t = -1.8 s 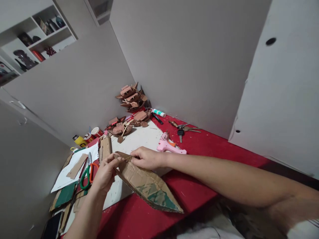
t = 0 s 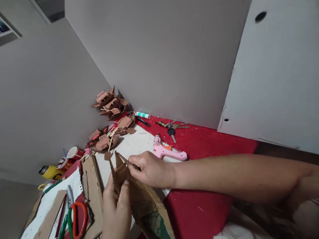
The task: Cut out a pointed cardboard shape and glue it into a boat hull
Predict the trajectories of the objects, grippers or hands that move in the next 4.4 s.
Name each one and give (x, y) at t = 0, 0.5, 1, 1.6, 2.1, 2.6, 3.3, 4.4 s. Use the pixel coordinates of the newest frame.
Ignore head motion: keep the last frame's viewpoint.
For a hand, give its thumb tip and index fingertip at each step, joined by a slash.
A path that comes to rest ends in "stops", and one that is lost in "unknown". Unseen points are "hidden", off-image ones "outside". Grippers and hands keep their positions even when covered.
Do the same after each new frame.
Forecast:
cardboard boat hull with green print: (145, 202) (145, 202) (145, 199) (148, 204) (150, 204) (152, 205) (146, 196) (147, 196)
left hand: (127, 178)/(121, 165) (134, 176)/(132, 165) (129, 170)/(128, 167) (133, 172)/(136, 166) (135, 173)/(138, 168) (136, 174)/(140, 168) (129, 167)/(133, 169) (128, 167)/(131, 164)
right hand: (131, 167)/(138, 171) (131, 163)/(133, 165) (130, 162)/(133, 165) (133, 166)/(134, 170) (133, 166)/(132, 170) (129, 168)/(128, 169) (129, 159)/(133, 161) (130, 161)/(130, 164)

